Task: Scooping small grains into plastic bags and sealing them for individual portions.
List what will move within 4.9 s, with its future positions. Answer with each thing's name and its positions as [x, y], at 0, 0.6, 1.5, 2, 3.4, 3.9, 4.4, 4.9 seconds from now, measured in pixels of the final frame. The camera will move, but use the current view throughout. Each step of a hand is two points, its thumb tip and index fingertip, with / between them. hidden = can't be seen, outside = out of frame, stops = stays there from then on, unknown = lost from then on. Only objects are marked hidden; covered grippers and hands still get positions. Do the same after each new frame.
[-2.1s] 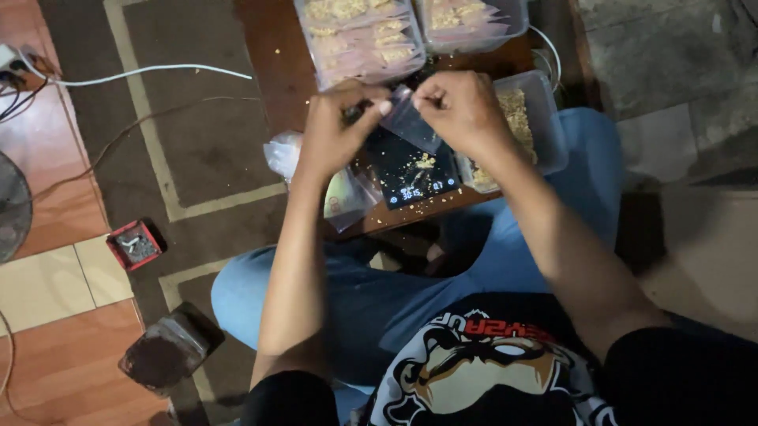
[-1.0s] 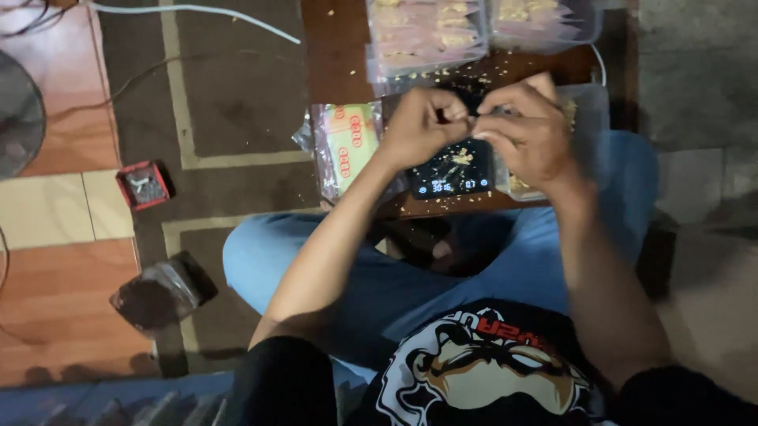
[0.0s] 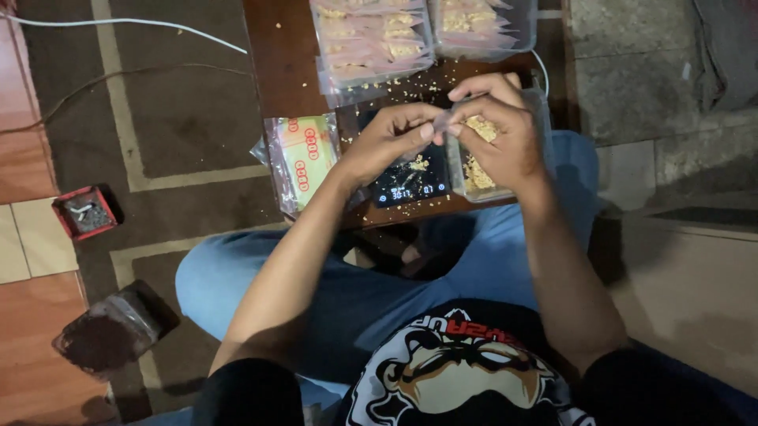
small clear plastic bag: [436, 128] [433, 129] [423, 118] [430, 126] [444, 133] stops
green plastic spoon: hidden [478, 147] [486, 148] [491, 164] [488, 131] [524, 115] [478, 125] [480, 162]
left hand: [437, 132]/[455, 127] [450, 146]/[456, 120] [435, 133]/[433, 106] [446, 139]/[443, 116] [462, 149]/[456, 124] stops
right hand: [446, 124]/[449, 120] [441, 141]/[435, 137] [499, 148]/[504, 148] [501, 154]/[500, 162] [512, 132]/[499, 128] [533, 124]/[536, 124] [490, 129]/[483, 127] [486, 158]/[480, 157]

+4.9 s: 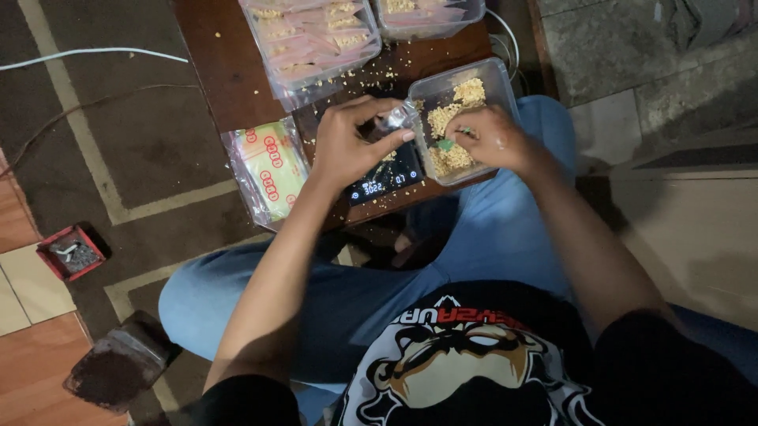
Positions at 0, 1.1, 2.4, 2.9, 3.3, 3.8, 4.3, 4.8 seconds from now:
small clear plastic bag: [392, 120] [414, 137] [375, 103] [389, 115] [397, 121] [406, 131] [396, 120] [393, 122]
green plastic spoon: [448, 143] [448, 122] [428, 110] [457, 140] [467, 126] [446, 120] [451, 95] [449, 151]
left hand: [413, 136]/[403, 107] [430, 154]/[415, 126] [382, 109]/[381, 83] [404, 127]/[398, 95] [415, 141]/[408, 105] [424, 146]/[418, 117] [416, 136]/[407, 103] [411, 133]/[404, 99]
right hand: [453, 138]/[446, 138] [448, 117]/[442, 115] [439, 105]/[432, 107] [462, 133]/[456, 132] [474, 122]/[469, 118] [456, 116]/[446, 114] [475, 94]/[468, 94] [453, 140]/[451, 143]

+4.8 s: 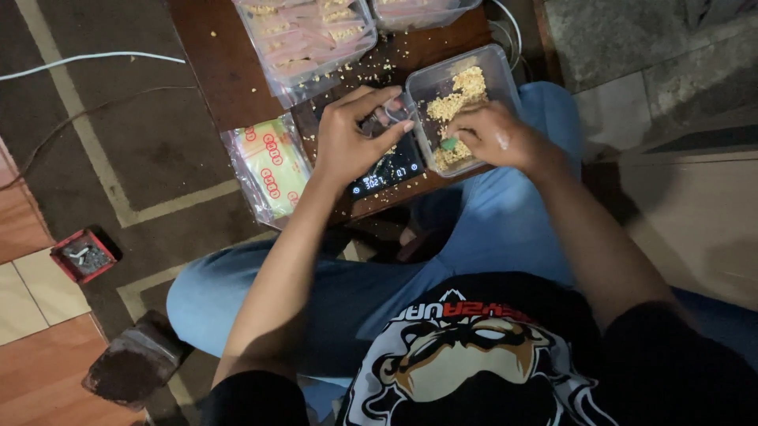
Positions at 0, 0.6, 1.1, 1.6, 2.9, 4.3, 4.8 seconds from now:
small clear plastic bag: [390, 116] [409, 131] [405, 133] [388, 129] [389, 137] [374, 113] [362, 84]
green plastic spoon: [450, 143] [476, 113] [425, 119] [450, 92] [454, 144] [460, 134] [461, 133]
left hand: [409, 126]/[400, 91] [427, 140]/[419, 121] [431, 138]/[419, 103] [397, 152]/[392, 108] [391, 159]/[395, 111] [374, 116]/[377, 102] [356, 88]/[350, 100]
right hand: [454, 131]/[452, 135] [479, 110]/[471, 108] [438, 111]/[430, 109] [473, 85]/[466, 81] [467, 136]/[453, 140] [472, 128]/[462, 127] [473, 126]/[463, 126]

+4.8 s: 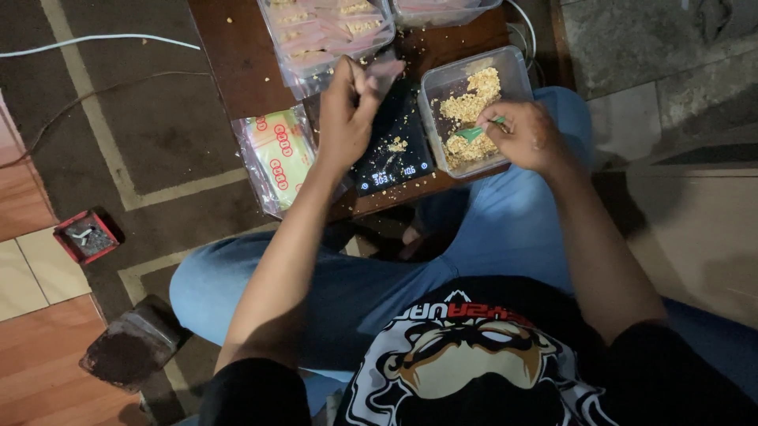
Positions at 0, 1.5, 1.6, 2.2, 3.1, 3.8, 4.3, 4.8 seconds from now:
small clear plastic bag: [380, 78] [403, 101] [403, 101] [409, 117] [404, 109] [407, 111] stops
green plastic spoon: [474, 133] [472, 131] [472, 130] [472, 99] [451, 123] [473, 125] [457, 95] [469, 87]
left hand: [374, 82]/[367, 93] [423, 124]/[396, 80] [423, 124]/[396, 81] [433, 148]/[411, 98] [428, 132]/[401, 80] [430, 135]/[403, 82] [433, 144]/[411, 89] [433, 143]/[409, 86]
right hand: [487, 127]/[477, 125] [489, 126]/[479, 125] [490, 125]/[479, 125] [494, 95]/[482, 93] [484, 113]/[458, 112] [489, 115]/[479, 115] [479, 86]/[468, 85] [497, 82]/[484, 80]

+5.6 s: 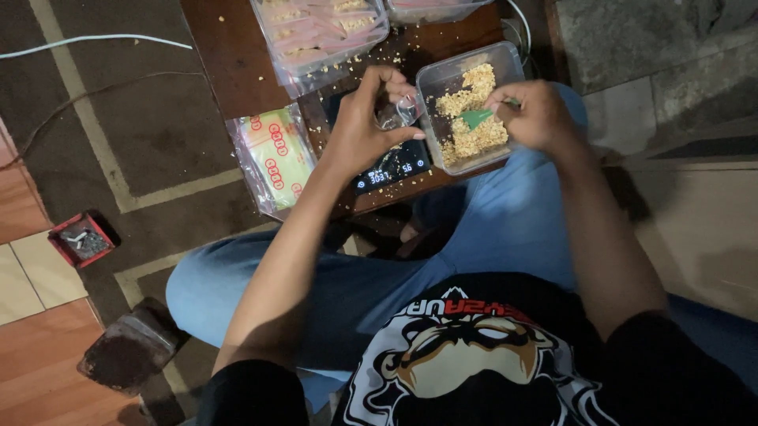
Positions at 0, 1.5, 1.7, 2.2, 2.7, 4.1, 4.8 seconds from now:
small clear plastic bag: [400, 112] [397, 127] [397, 126] [401, 129] [397, 121] [403, 118] [397, 116]
green plastic spoon: [481, 116] [475, 80] [477, 81] [477, 91] [449, 141] [449, 108] [449, 143]
left hand: [427, 139]/[401, 82] [411, 154]/[399, 80] [409, 155]/[404, 81] [400, 150]/[411, 90] [403, 139]/[409, 81] [420, 141]/[418, 77] [409, 131]/[409, 69]
right hand: [496, 105]/[487, 104] [517, 68]/[501, 70] [517, 66]/[502, 69] [507, 80]/[496, 79] [460, 133]/[451, 136] [470, 101]/[459, 96] [481, 122]/[456, 134]

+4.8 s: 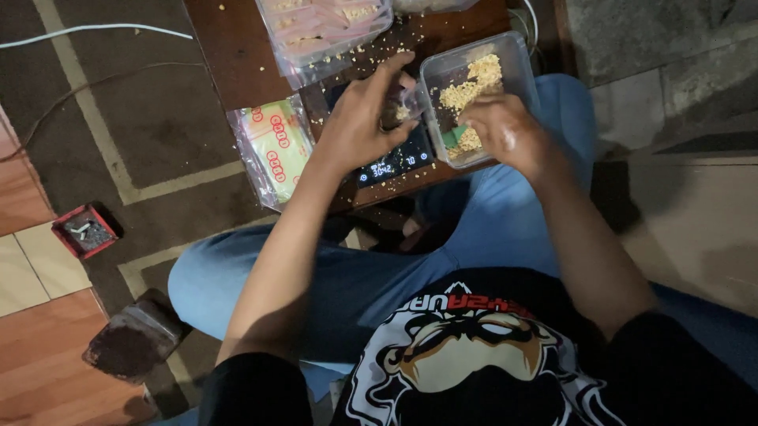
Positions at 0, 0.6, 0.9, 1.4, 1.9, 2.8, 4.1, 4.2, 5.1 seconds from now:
small clear plastic bag: [400, 108] [407, 113] [404, 110] [394, 109] [394, 109] [385, 83] [386, 111] [383, 115] [379, 119]
green plastic spoon: [454, 136] [467, 98] [425, 98] [479, 61] [481, 62] [440, 125] [440, 125] [440, 125] hidden
left hand: [413, 123]/[413, 59] [417, 131]/[421, 66] [415, 127]/[414, 59] [417, 129]/[397, 52] [410, 128]/[401, 62] [381, 76]/[383, 80] [398, 93]/[388, 99] [399, 96]/[387, 100] [391, 87]/[372, 98]
right hand: [487, 115]/[460, 127] [486, 92]/[477, 89] [451, 89]/[443, 85] [520, 55]/[502, 54] [519, 54]/[504, 54] [474, 92]/[479, 85] [410, 90]/[413, 92] [405, 96]/[415, 98] [401, 99]/[394, 69]

